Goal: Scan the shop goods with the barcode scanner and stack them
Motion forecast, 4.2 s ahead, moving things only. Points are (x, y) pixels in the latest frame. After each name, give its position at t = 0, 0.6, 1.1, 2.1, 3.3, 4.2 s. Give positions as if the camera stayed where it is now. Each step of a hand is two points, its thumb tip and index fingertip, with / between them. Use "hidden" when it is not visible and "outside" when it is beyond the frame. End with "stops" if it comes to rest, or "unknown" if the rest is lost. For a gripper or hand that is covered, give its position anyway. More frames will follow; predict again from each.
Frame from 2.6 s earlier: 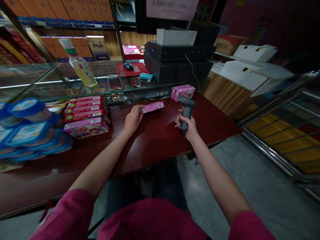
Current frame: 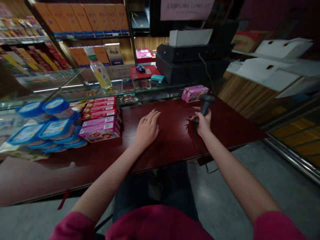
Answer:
black barcode scanner: (205, 107) (212, 104) (214, 104) (167, 118) (155, 108) (183, 106)
pink snack box: (196, 95) (197, 94) (196, 99) (148, 107) (123, 137) (101, 138)
left hand: (156, 126)/(161, 113) (191, 104)/(195, 89) (186, 103)/(190, 97) (136, 114)/(141, 107) (114, 146)/(117, 132) (110, 145)/(113, 129)
right hand: (195, 113)/(202, 108) (202, 109)/(207, 107) (204, 111)/(210, 107) (161, 125)/(166, 121) (151, 115)/(156, 111) (177, 114)/(182, 108)

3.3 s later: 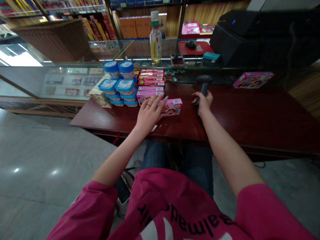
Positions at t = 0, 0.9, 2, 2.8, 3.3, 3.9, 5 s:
black barcode scanner: (203, 88) (240, 91) (292, 97) (230, 98) (229, 97) (224, 98) (203, 104)
pink snack box: (169, 107) (152, 102) stops
pink snack box: (254, 80) (254, 80) (246, 83) (202, 86) (202, 85) (198, 109) (150, 111)
left hand: (162, 111)/(168, 100) (159, 110)/(165, 96) (230, 88)/(235, 77) (187, 92)/(194, 83) (188, 92)/(195, 83) (184, 108)/(193, 101) (146, 112)/(152, 102)
right hand: (196, 94)/(202, 91) (227, 98)/(236, 93) (279, 98)/(283, 99) (225, 102)/(227, 104) (223, 102)/(226, 101) (220, 101)/(220, 104) (200, 106)/(201, 107)

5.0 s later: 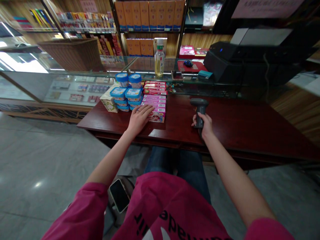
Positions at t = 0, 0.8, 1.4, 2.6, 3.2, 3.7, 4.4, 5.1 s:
black barcode scanner: (201, 111) (204, 112) (226, 107) (243, 107) (268, 110) (267, 110) (209, 105) (195, 109)
pink snack box: (154, 115) (160, 120) (197, 103) (203, 103) (237, 97) (236, 95) (238, 93) (238, 93)
left hand: (150, 117)/(156, 108) (149, 125)/(151, 116) (187, 108)/(191, 101) (194, 102)/(197, 95) (229, 97)/(235, 93) (227, 96)/(235, 88) (178, 116)/(188, 111) (147, 116)/(146, 107)
right hand: (198, 113)/(198, 114) (202, 113)/(201, 114) (223, 107)/(223, 109) (238, 106)/(239, 110) (264, 109)/(262, 113) (263, 109)/(261, 113) (207, 109)/(205, 110) (193, 109)/(193, 112)

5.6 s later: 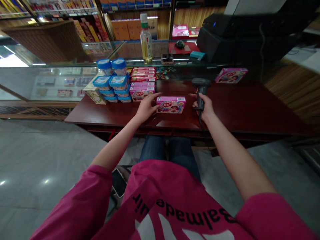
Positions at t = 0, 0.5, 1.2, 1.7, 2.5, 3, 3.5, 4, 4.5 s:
black barcode scanner: (202, 91) (210, 89) (208, 87) (220, 88) (263, 88) (259, 87) (255, 88) (197, 90) (187, 92)
pink snack box: (170, 105) (182, 82) (183, 82) (186, 85) (234, 80) (232, 78) (234, 77) stops
left hand: (158, 105)/(161, 94) (171, 87)/(176, 80) (172, 85)/(176, 80) (178, 85)/(179, 76) (224, 80)/(230, 75) (222, 80)/(228, 73) (216, 86)/(226, 73) (167, 95)/(175, 87) (145, 100)/(144, 87)
right hand: (198, 93)/(198, 95) (210, 88)/(208, 91) (206, 88)/(204, 90) (219, 87)/(217, 89) (260, 86)/(257, 90) (257, 86)/(254, 89) (254, 86)/(249, 90) (201, 88)/(195, 92) (189, 91)/(184, 93)

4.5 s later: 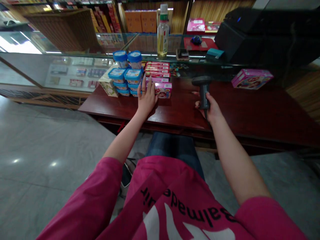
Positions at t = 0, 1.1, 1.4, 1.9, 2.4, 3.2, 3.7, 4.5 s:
black barcode scanner: (203, 90) (222, 88) (222, 87) (229, 85) (287, 92) (287, 91) (250, 86) (196, 88)
pink snack box: (160, 90) (193, 80) (194, 79) (197, 77) (237, 88) (253, 83) (256, 82) (256, 82)
left hand: (157, 95)/(157, 82) (184, 81)/(190, 76) (184, 81)/(190, 75) (188, 81)/(193, 75) (226, 90)/(236, 83) (243, 83)/(251, 77) (212, 88)/(224, 78) (157, 90)/(158, 77)
right hand: (205, 90)/(199, 92) (226, 89)/(215, 90) (225, 90)/(214, 91) (233, 89)/(223, 92) (284, 92)/(277, 95) (287, 92)/(278, 96) (258, 87)/(240, 92) (200, 86)/(195, 94)

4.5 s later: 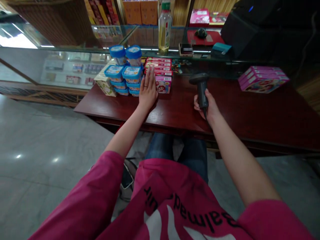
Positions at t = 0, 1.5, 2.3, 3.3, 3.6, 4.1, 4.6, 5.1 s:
black barcode scanner: (201, 88) (223, 91) (283, 91) (306, 99) (289, 99) (204, 85) (212, 84) (223, 84)
pink snack box: (160, 84) (196, 77) (226, 87) (271, 85) stops
red snack box: (160, 73) (160, 73) (160, 73) (160, 73) (160, 73) (162, 79) (182, 77) (194, 76)
left hand: (158, 89)/(159, 75) (184, 79)/(190, 73) (214, 86)/(220, 81) (252, 90)/(265, 80) (229, 92)/(242, 79) (159, 84)/(158, 69) (173, 84)/(178, 74) (182, 79)/(190, 73)
right hand: (206, 87)/(199, 94) (224, 91)/(216, 90) (274, 94)/(271, 98) (298, 99)/(292, 103) (279, 102)/(276, 105) (207, 87)/(201, 88) (216, 86)/(206, 89) (225, 87)/(216, 89)

